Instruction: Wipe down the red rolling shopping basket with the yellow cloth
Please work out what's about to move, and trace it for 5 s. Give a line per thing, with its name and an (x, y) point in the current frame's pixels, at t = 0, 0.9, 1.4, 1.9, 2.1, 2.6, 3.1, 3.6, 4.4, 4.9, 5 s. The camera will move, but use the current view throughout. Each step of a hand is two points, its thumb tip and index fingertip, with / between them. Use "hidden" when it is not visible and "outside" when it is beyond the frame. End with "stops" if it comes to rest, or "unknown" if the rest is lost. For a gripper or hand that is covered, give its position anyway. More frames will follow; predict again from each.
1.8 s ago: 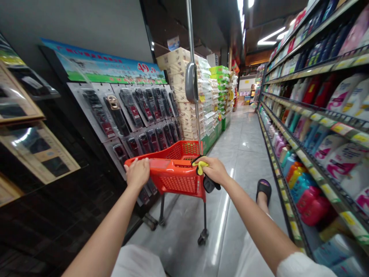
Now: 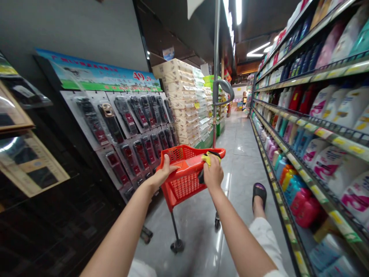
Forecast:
red rolling shopping basket: (186, 174) (182, 174) (183, 176) (184, 176) (183, 172) (187, 170) (184, 174) (188, 173) (198, 165) stops
yellow and dark gray cloth: (206, 161) (215, 148) (217, 146) (213, 161) (187, 179) (171, 188) (206, 161) (226, 154) (209, 172) (210, 177) (209, 181)
left hand: (170, 156)/(183, 170) (178, 159)/(177, 167) (188, 164)/(186, 163) (168, 148)/(189, 160) (174, 147)/(192, 159) (164, 151)/(185, 164) (184, 151)/(185, 162) (203, 160)/(195, 156) (200, 152)/(193, 158) (202, 154)/(196, 156) (202, 154)/(196, 157)
right hand: (207, 164)/(205, 156) (216, 148)/(213, 143) (216, 149)/(215, 149) (207, 164)/(213, 152) (191, 178)/(191, 165) (171, 191)/(168, 178) (204, 161)/(204, 156) (225, 152)/(224, 148) (210, 170)/(208, 167) (209, 176)/(207, 171) (209, 180)/(207, 175)

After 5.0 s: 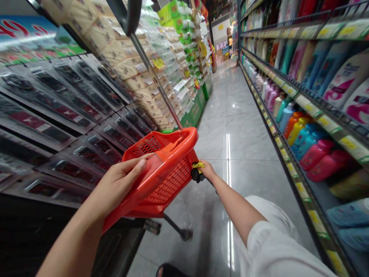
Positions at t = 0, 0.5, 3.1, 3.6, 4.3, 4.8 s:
red rolling shopping basket: (157, 173) (161, 171) (170, 164) (174, 161) (172, 157) (157, 169)
yellow and dark gray cloth: (198, 168) (199, 168) hidden (184, 195) (160, 189) (175, 144)
left hand: (150, 161)/(154, 158) (153, 161)/(155, 159) (135, 182)/(141, 195) (155, 166)/(155, 180) (147, 157)/(167, 164) (134, 165)/(165, 174)

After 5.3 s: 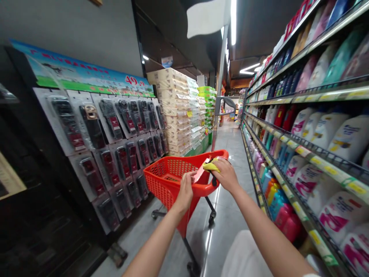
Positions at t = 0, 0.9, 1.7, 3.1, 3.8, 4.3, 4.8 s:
red rolling shopping basket: (180, 181) (179, 191) hidden (172, 200) (180, 200) (183, 205) (183, 210)
yellow and dark gray cloth: (210, 167) (209, 178) (187, 191) (223, 161) (209, 155) (204, 157) (174, 169)
left hand: (187, 174)/(197, 174) (181, 185)/(180, 191) unknown
right hand: (213, 170)/(209, 167) (202, 187)/(200, 183) (187, 191)/(184, 187) (224, 164)/(224, 160) (214, 159)/(210, 151) (209, 159)/(204, 156) (171, 173)/(174, 169)

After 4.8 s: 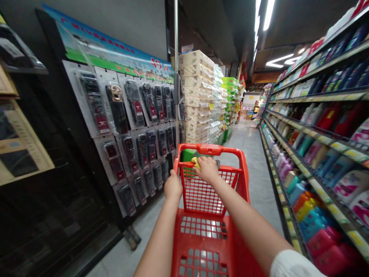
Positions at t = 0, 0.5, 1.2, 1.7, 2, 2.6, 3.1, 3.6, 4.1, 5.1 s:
red rolling shopping basket: (206, 212) (204, 219) (202, 209) (202, 211) stops
yellow and dark gray cloth: (197, 163) (209, 166) (205, 146) (169, 151) (178, 156) (179, 145) (204, 149) (230, 164) (188, 164) (205, 144)
left hand: (177, 179)/(176, 175) (173, 181)/(172, 177) (171, 177)/(171, 171) (170, 177)/(171, 170) (169, 177)/(170, 170) (171, 177)/(171, 169) (171, 174)/(171, 164) (171, 173)/(171, 165) (172, 176)/(170, 167) (169, 177)/(170, 167)
right hand: (194, 168)/(197, 163) (210, 171)/(210, 167) (204, 147)/(207, 146) (174, 155)/(167, 151) (181, 158)/(173, 152) (177, 149)/(176, 143) (210, 153)/(201, 149) (237, 166)/(234, 165) (191, 168)/(189, 164) (203, 145)/(206, 147)

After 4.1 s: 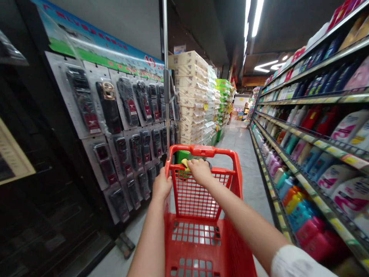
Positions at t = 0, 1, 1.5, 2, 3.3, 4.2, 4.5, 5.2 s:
red rolling shopping basket: (201, 214) (200, 213) (199, 211) (200, 212) (198, 218) (202, 217) (204, 217) (194, 200)
yellow and dark gray cloth: (186, 164) (203, 144) (166, 153) hidden (187, 167) (167, 172) (166, 196) (169, 80)
left hand: (170, 177)/(168, 168) (168, 179)/(168, 168) (168, 177)/(167, 168) (167, 177)/(168, 168) (166, 177)/(166, 167) (153, 175)/(175, 176) (150, 177)/(170, 179) (172, 184)/(169, 168)
right hand: (190, 168)/(187, 165) (201, 145)/(203, 147) (172, 153)/(168, 151) unknown

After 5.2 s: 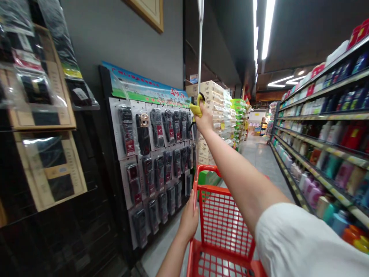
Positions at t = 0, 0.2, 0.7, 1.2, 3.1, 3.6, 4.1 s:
red rolling shopping basket: (224, 231) (226, 237) (230, 260) outside (237, 257) (230, 273) (233, 272)
yellow and dark gray cloth: (197, 108) (196, 131) (198, 169) (191, 220) hidden (195, 204) hidden
left hand: (199, 209)/(195, 189) (199, 210)/(194, 190) (183, 197)/(190, 192) (168, 201)/(190, 196) (184, 200)/(195, 193) (183, 199)/(193, 191) (199, 205)/(190, 190)
right hand: (197, 114)/(200, 101) (197, 141)/(197, 128) (201, 175)/(196, 167) (198, 234)/(183, 225) unknown

